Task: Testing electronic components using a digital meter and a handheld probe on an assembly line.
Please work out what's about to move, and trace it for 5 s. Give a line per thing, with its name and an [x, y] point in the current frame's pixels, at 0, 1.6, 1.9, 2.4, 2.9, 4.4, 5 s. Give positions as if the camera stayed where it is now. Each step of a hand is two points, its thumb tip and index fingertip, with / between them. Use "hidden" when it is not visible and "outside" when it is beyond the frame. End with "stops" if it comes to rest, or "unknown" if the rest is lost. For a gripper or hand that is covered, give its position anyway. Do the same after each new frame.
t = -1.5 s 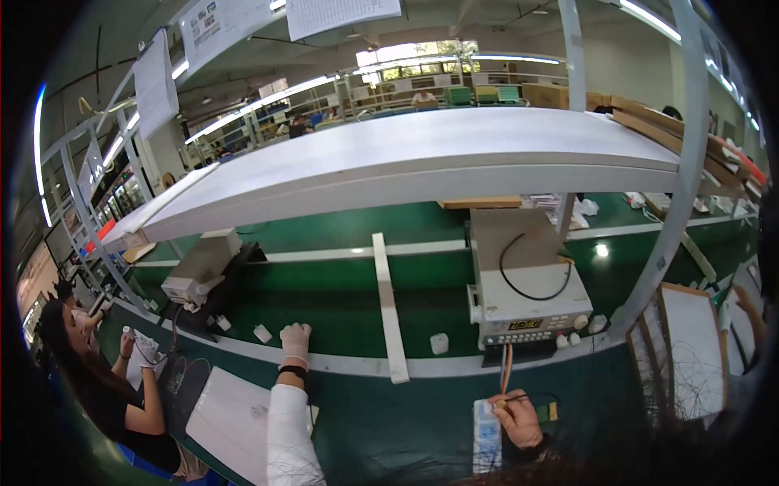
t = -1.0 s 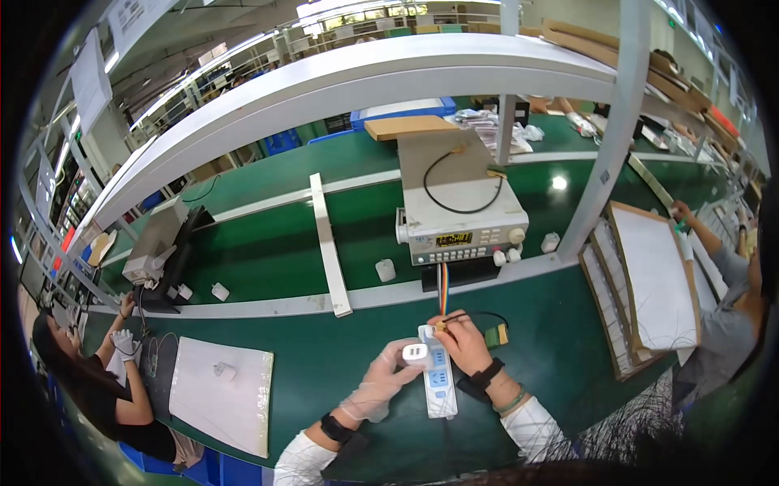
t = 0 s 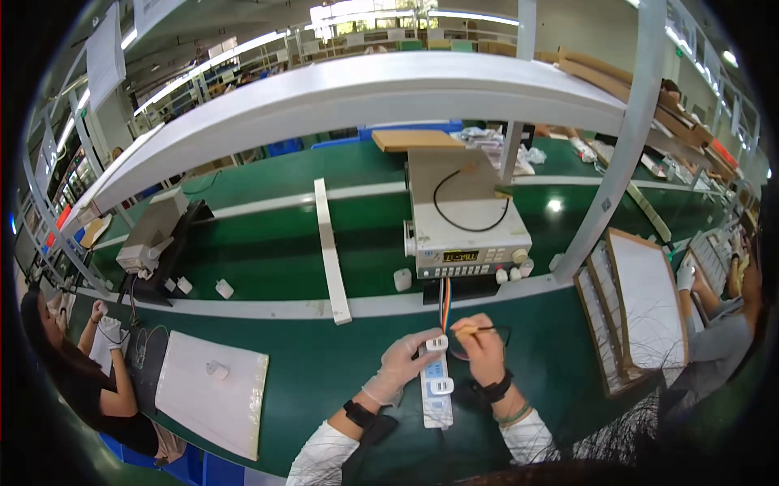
test probe cable with yellow USB plug: [467, 330] [447, 388] [448, 382] [442, 382] [445, 381] [448, 336] [457, 328]
white USB charger: [436, 344] [404, 284] stops
white USB charger: [442, 386] [442, 386] [442, 386] [442, 386] [442, 386] [383, 284] [404, 280]
white USB charger: [224, 288] [246, 287] [370, 309] [442, 343] [442, 342] stops
left hand: [439, 354]/[438, 335] [248, 292]/[247, 287] [371, 320]/[371, 303] [434, 348]/[436, 330] [438, 351]/[437, 332] [377, 291]/[376, 272] [258, 342]/[257, 329]
right hand: [458, 335]/[454, 328] [444, 395]/[439, 389] [442, 391]/[440, 379] [436, 392]/[434, 379] [437, 390]/[436, 377] [443, 345]/[441, 338] [453, 338]/[451, 331]

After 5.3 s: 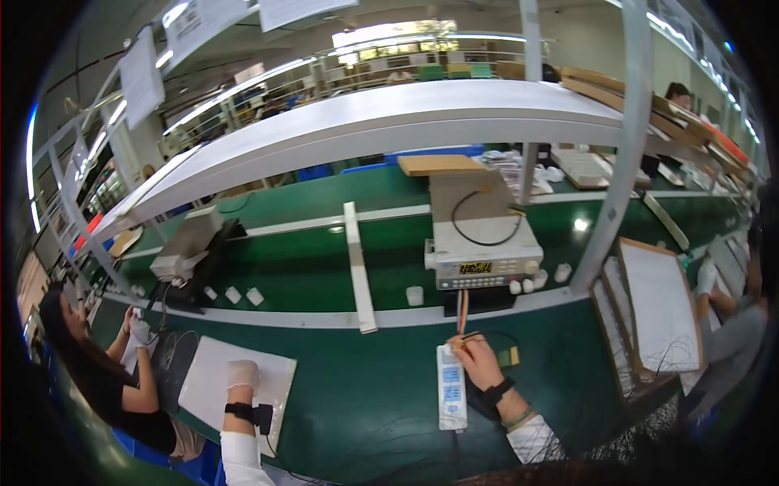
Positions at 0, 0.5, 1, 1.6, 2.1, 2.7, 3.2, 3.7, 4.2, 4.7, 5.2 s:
test probe cable with yellow USB plug: [458, 344] [451, 344] [451, 346] [456, 346] [499, 349] [502, 362] [495, 365] [481, 353] [463, 343] [462, 349] [457, 352]
white USB charger: [448, 350] [448, 350] [448, 350] [448, 350] [430, 321] [424, 288] [424, 288] [424, 288] [424, 288] [424, 288] hidden
white USB charger: [299, 373] [432, 367] [433, 364] [423, 363] [419, 363] [419, 363] [448, 340] [454, 351] stops
white USB charger: [254, 295] [254, 295] [254, 295] [254, 295] [254, 295] [254, 295] [254, 295] [254, 295] [254, 295] [254, 295] [350, 340]
left hand: [251, 377]/[250, 375] [427, 379]/[430, 360] [427, 374]/[429, 354] [435, 365]/[436, 338] [433, 337]/[430, 317] [419, 329]/[415, 310] [441, 351]/[445, 331] [447, 364]/[453, 345] [449, 366]/[450, 342] [444, 363]/[448, 337] [301, 299]/[302, 300]
right hand: [453, 351]/[451, 343] [448, 351]/[447, 341] [448, 354]/[447, 344] [450, 354]/[450, 346] [493, 354]/[489, 349] [496, 365]/[492, 358] [487, 370]/[484, 365] [474, 360]/[472, 354] [461, 350]/[460, 343] [459, 356]/[459, 346] [477, 369]/[474, 358]

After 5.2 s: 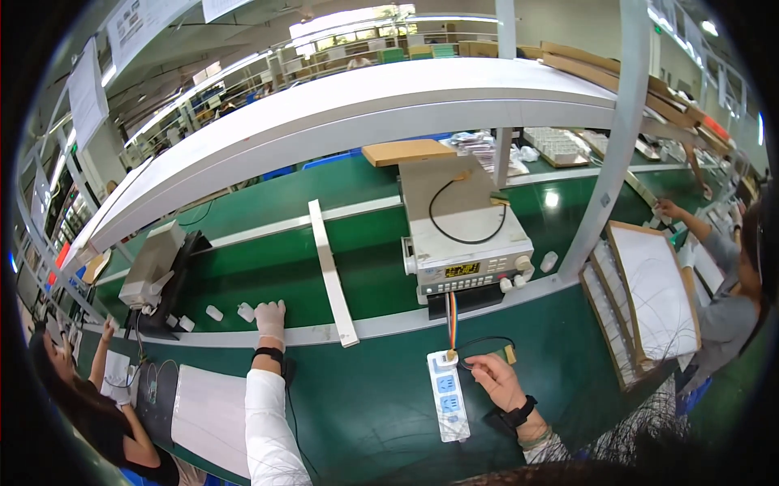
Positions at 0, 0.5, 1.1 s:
white USB charger: [353, 353] [440, 382] [453, 397]
left hand: [283, 308]/[284, 309] [445, 389]/[443, 373] [445, 395]/[445, 370]

